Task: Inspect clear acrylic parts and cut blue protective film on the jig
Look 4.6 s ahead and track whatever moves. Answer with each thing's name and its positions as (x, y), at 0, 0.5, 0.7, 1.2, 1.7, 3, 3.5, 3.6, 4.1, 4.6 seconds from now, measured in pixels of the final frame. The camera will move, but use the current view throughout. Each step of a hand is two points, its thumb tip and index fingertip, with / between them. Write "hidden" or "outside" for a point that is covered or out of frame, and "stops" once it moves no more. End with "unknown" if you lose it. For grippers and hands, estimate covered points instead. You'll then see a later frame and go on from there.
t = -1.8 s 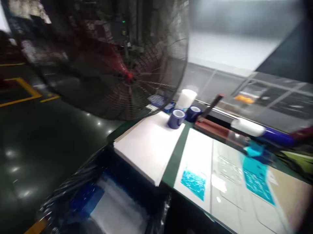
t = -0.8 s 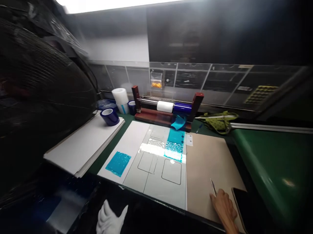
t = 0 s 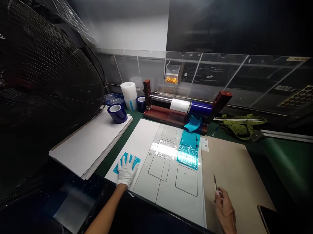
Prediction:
craft knife: (216, 186) (183, 167) (180, 162) (186, 163) (226, 193) (233, 201) stops
clear protective film strip: (166, 149) (166, 149) (164, 155) (163, 153) (156, 186) hidden hidden hidden hidden hidden
left hand: (137, 164)/(134, 156) (158, 165)/(152, 150) (170, 165)/(170, 147) (165, 151)/(172, 150) (149, 189)/(163, 184) unknown
right hand: (217, 191)/(216, 188) (188, 172)/(185, 171) (185, 168)/(182, 167) (190, 169)/(188, 168) (227, 200)/(230, 196) outside outside outside unknown

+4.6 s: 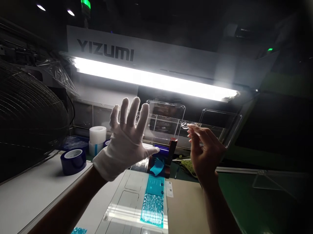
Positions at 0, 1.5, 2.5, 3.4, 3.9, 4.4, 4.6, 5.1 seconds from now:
clear acrylic panel: (165, 121) (146, 179) outside outside (136, 220) outside outside outside
clear acrylic panel: (219, 128) (189, 193) outside outside (174, 212) (175, 217) stops
clear plastic sprue: (186, 125) (165, 182) (154, 224) outside hidden hidden hidden hidden
left hand: (160, 145)/(149, 105) (143, 187)/(152, 157) outside/(146, 194) outside/(153, 209) (142, 230)/(132, 205) outside/(145, 213) outside/(162, 216) outside
right hand: (191, 131)/(187, 127) (207, 205)/(213, 187) outside/(177, 206) outside/(185, 211) (169, 224)/(176, 195) outside outside outside

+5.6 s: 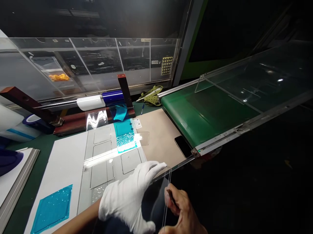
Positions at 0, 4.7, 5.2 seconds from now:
craft knife: (171, 196) (164, 153) (164, 153)
clear acrylic panel: (157, 198) outside (153, 231)
left hand: (149, 232)/(165, 166) outside/(146, 230) outside/(162, 210)

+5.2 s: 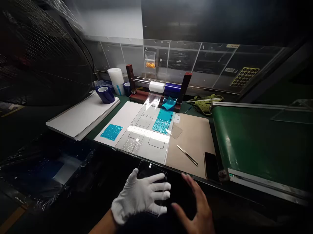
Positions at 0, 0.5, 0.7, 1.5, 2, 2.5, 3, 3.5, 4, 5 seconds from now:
clear acrylic panel: (152, 182) (140, 166) (136, 154) (136, 133) stops
clear acrylic panel: (176, 132) (176, 132) (176, 132) (176, 132) (173, 127) (168, 134) (168, 164) (177, 180) (190, 206) (166, 192)
clear plastic sprue: hidden hidden hidden hidden hidden (164, 126) (177, 156) (188, 177) (204, 209) outside
left hand: (138, 168)/(166, 175) (129, 148)/(149, 153) (124, 139)/(139, 143) (111, 141)/(126, 144) (115, 136)/(128, 140) (140, 143)/(142, 124) (164, 166)/(172, 138) (175, 191)/(179, 157) (195, 233)/(194, 176) (169, 170)/(188, 177)
right hand: (177, 201)/(187, 177) (131, 177)/(140, 144) (130, 158)/(137, 133) (136, 134)/(137, 122) (162, 120)/(169, 120) (166, 123)/(166, 126) (187, 153)/(181, 152) (190, 172)/(186, 179) (214, 197)/(203, 208) outside

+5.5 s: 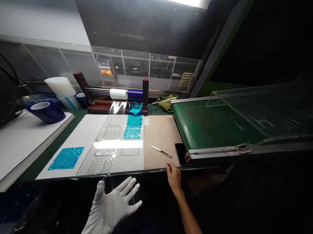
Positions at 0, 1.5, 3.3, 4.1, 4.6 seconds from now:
craft knife: (162, 152) (152, 223) (168, 150) stops
clear acrylic panel: (120, 196) (138, 231) (112, 161) (112, 131) (111, 132)
left hand: (109, 183)/(132, 177) outside/(147, 188) (102, 152)/(100, 139) (96, 165)/(73, 155) (94, 162)/(75, 154)
right hand: (168, 165)/(166, 166) outside (114, 170)/(115, 146) (115, 134)/(114, 121) (114, 133)/(113, 121)

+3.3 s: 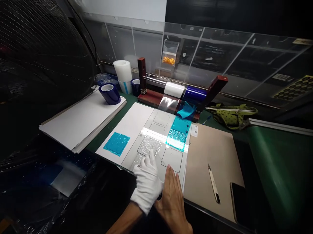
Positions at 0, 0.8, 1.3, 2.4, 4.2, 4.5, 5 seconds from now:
clear acrylic panel: (160, 182) (158, 133) (157, 133) stops
long blue protective film strip: (177, 140) (177, 140) (177, 140) (177, 140) (175, 139) (176, 142) (169, 178)
left hand: (154, 168)/(154, 150) (140, 167)/(124, 150) (138, 162)/(125, 147) (117, 120)/(118, 128) unknown
right hand: (160, 192)/(169, 168) (160, 136)/(164, 122) (159, 135)/(162, 122) (150, 138)/(157, 117) (184, 127)/(188, 134) (181, 134)/(187, 133) (177, 172)/(182, 165)

